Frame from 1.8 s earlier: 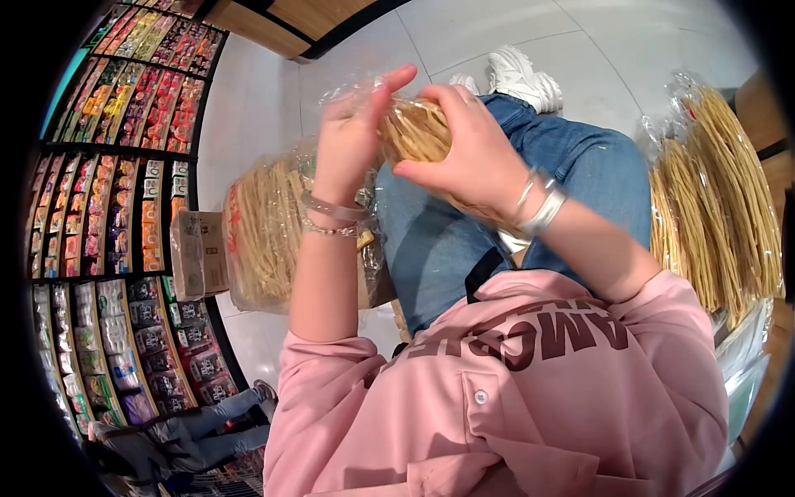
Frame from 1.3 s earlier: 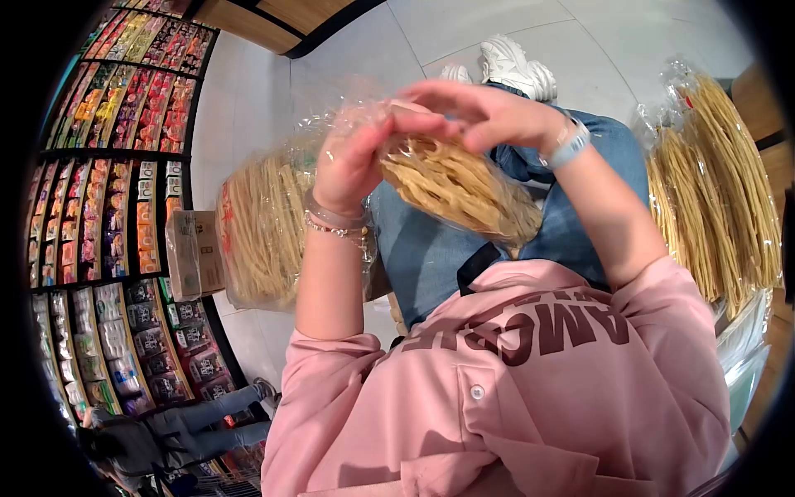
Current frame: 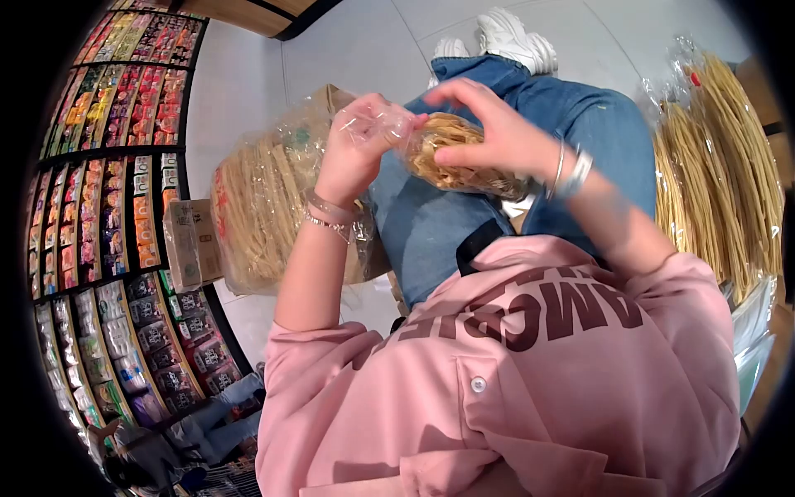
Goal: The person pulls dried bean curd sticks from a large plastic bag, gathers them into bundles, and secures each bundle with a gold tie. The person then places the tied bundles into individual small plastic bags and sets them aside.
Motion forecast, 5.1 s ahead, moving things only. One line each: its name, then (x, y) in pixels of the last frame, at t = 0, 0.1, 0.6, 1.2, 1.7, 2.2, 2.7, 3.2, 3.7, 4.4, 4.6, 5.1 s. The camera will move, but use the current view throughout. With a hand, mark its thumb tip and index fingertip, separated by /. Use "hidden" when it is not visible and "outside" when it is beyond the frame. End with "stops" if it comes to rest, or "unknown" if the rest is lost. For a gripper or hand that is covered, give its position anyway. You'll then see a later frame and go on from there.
small clear bag filled with bean curd sticks: (450, 152) (473, 170) (446, 155) (526, 186) (525, 181) (526, 172) (525, 169) (524, 163) (525, 164) (515, 162) (515, 162) (524, 161)
gold twist tie: hidden hidden hidden hidden hidden hidden hidden hidden hidden (624, 162) (619, 150) (643, 220)
left hand: (410, 124)/(400, 123) (435, 141)/(425, 137) (435, 134)/(430, 126) (506, 178)/(501, 181) (500, 176)/(489, 174) (502, 168)/(492, 167) (501, 163)/(492, 159) (504, 151)/(494, 152) (503, 149)/(491, 152) (494, 152)/(494, 145) (495, 153)/(493, 146) (500, 145)/(497, 139)
right hand: (438, 163)/(439, 114) (445, 178)/(424, 137) (441, 170)/(445, 134) (502, 204)/(526, 177) (648, 232)/(648, 230) (636, 234)/(639, 236) (641, 233)/(642, 237) (637, 230)/(640, 228) (636, 233)/(638, 237) (641, 183)/(643, 181) (635, 169)/(637, 169) (642, 226)/(641, 226)

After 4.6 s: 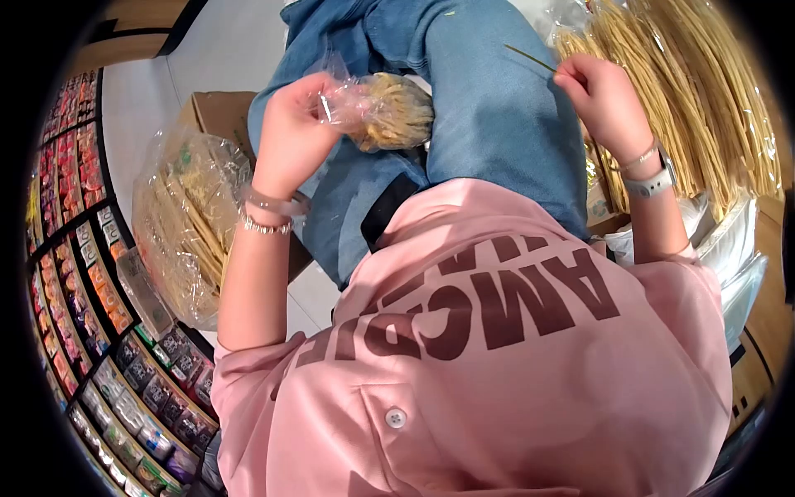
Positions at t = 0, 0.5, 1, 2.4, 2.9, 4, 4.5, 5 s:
small clear bag filled with bean curd sticks: (388, 112) (399, 106) (386, 111) (366, 119) (356, 115) (359, 119) (378, 119) (371, 123)
gold twist tie: (534, 60) (587, 136) (457, 53) (356, 83) hidden (346, 95) (356, 89) (357, 102)
left hand: (356, 110)/(354, 102) (359, 98)/(356, 92) (351, 101)/(353, 98) (340, 88)/(342, 86) (342, 85)/(341, 85) (329, 91)/(335, 80) (341, 102)/(342, 89) (353, 125)/(349, 113)
right hand: (562, 80)/(566, 79) (588, 142)/(586, 143) (495, 67)/(496, 55) (367, 81)/(363, 86) (353, 119)/(360, 92) (360, 93)/(361, 95) (371, 93)/(383, 104) (359, 98)/(363, 102)

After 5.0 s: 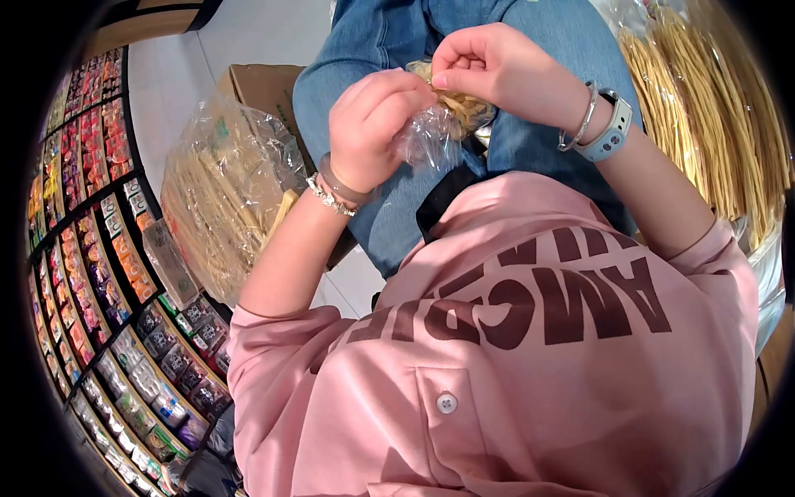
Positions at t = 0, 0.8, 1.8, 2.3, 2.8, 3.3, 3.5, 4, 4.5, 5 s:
small clear bag filled with bean curd sticks: (450, 112) (433, 88) (455, 116) (449, 110) (444, 113) (445, 111) (437, 102) (440, 110) (446, 120) (443, 118)
gold twist tie: (432, 87) (411, 53) (444, 76) (452, 81) (439, 82) (452, 76) (436, 85) (430, 77) (444, 81) (434, 81)
left hand: (428, 112)/(427, 99) (402, 71)/(402, 60) (437, 107)/(443, 97) (433, 100)/(430, 96) (431, 108)/(433, 94) (432, 109)/(437, 98) (418, 108)/(422, 94) (428, 104)/(424, 90) stops
right hand: (435, 83)/(438, 87) (436, 56)/(422, 46) (454, 89)/(471, 98) (486, 84)/(468, 78) (458, 98)/(456, 90) (465, 92)/(462, 83) (479, 86)/(458, 73) (463, 84)/(447, 81) (454, 91)/(465, 93) (479, 86)/(454, 78)

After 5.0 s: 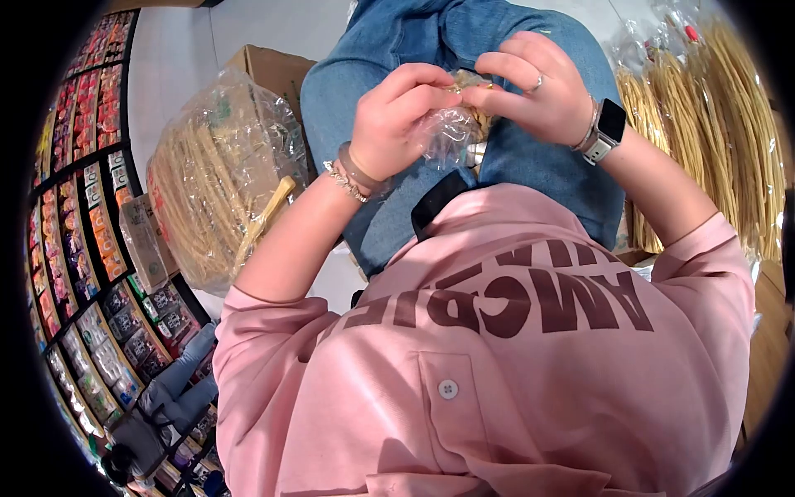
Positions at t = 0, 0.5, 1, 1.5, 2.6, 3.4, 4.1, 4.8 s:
small clear bag filled with bean curd sticks: (460, 124) (458, 124) (458, 125) (461, 126) (463, 121) (465, 106) (448, 26) (714, 177)
left hand: (449, 107)/(452, 96) (453, 105)/(455, 94) (454, 107)/(458, 99) (449, 104)/(457, 95) (446, 104)/(451, 93) (443, 88)/(434, 77) unknown
right hand: (495, 101)/(476, 90) (497, 102)/(474, 90) (479, 98)/(481, 95) (480, 98)/(478, 90) (474, 96)/(469, 88) (480, 79)/(463, 59) (469, 137)/(585, 19) (686, 204)/(725, 176)

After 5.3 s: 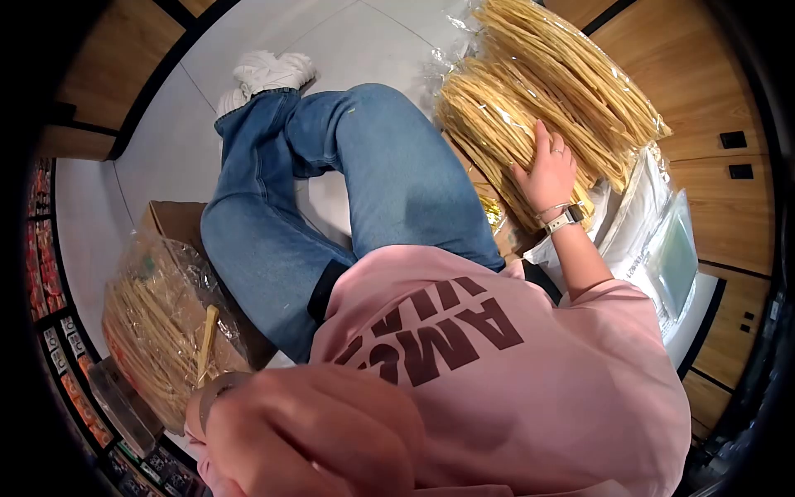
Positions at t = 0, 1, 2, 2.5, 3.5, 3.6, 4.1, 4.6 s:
small clear bag filled with bean curd sticks: (499, 124) (505, 123) (522, 146) stops
left hand: outside outside (352, 276)/(358, 272) (336, 276)/(341, 274) (306, 268)/(308, 261) (308, 269)/(309, 263) (324, 262)/(325, 256) (330, 273)/(332, 271)
right hand: (520, 166)/(542, 121) (532, 174)/(547, 129) (361, 194)/(343, 157) (342, 70)/(330, 49) (309, 111)/(308, 90) (335, 122)/(331, 102) (409, 112)/(412, 100) (691, 213)/(703, 228)

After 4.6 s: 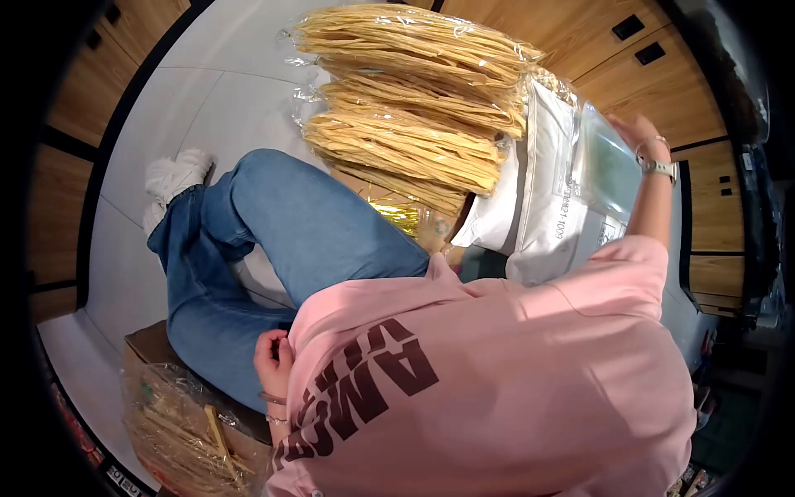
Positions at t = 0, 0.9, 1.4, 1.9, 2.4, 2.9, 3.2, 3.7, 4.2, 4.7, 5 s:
empty small clear plastic bag: (606, 164) (603, 153) (655, 163) (754, 188) hidden (180, 349) (205, 330) (196, 328) (202, 359) (218, 356) (211, 361)
large plastic bag of bean curd sticks with red print: (193, 435) (193, 435) (193, 435) (193, 435) (193, 435) (193, 435) (193, 435) (206, 445) (211, 434) (209, 445) (207, 448)
single dried bean curd stick: (221, 442) (221, 442) (221, 442) (221, 442) (221, 442) (221, 442) (221, 442) (223, 461) (226, 456) hidden hidden
left hand: (282, 339)/(283, 336) (283, 342)/(283, 338) (282, 342)/(283, 339) (279, 336)/(280, 332) (274, 344)/(275, 338) (218, 364)/(221, 350) (246, 339)/(257, 354) (252, 336)/(258, 335) (238, 347)/(255, 354) (241, 339)/(258, 341) (238, 347)/(257, 347)
right hand: (605, 120)/(627, 128) (608, 153)/(610, 146) (661, 148)/(661, 143) (774, 206)/(773, 201) unknown

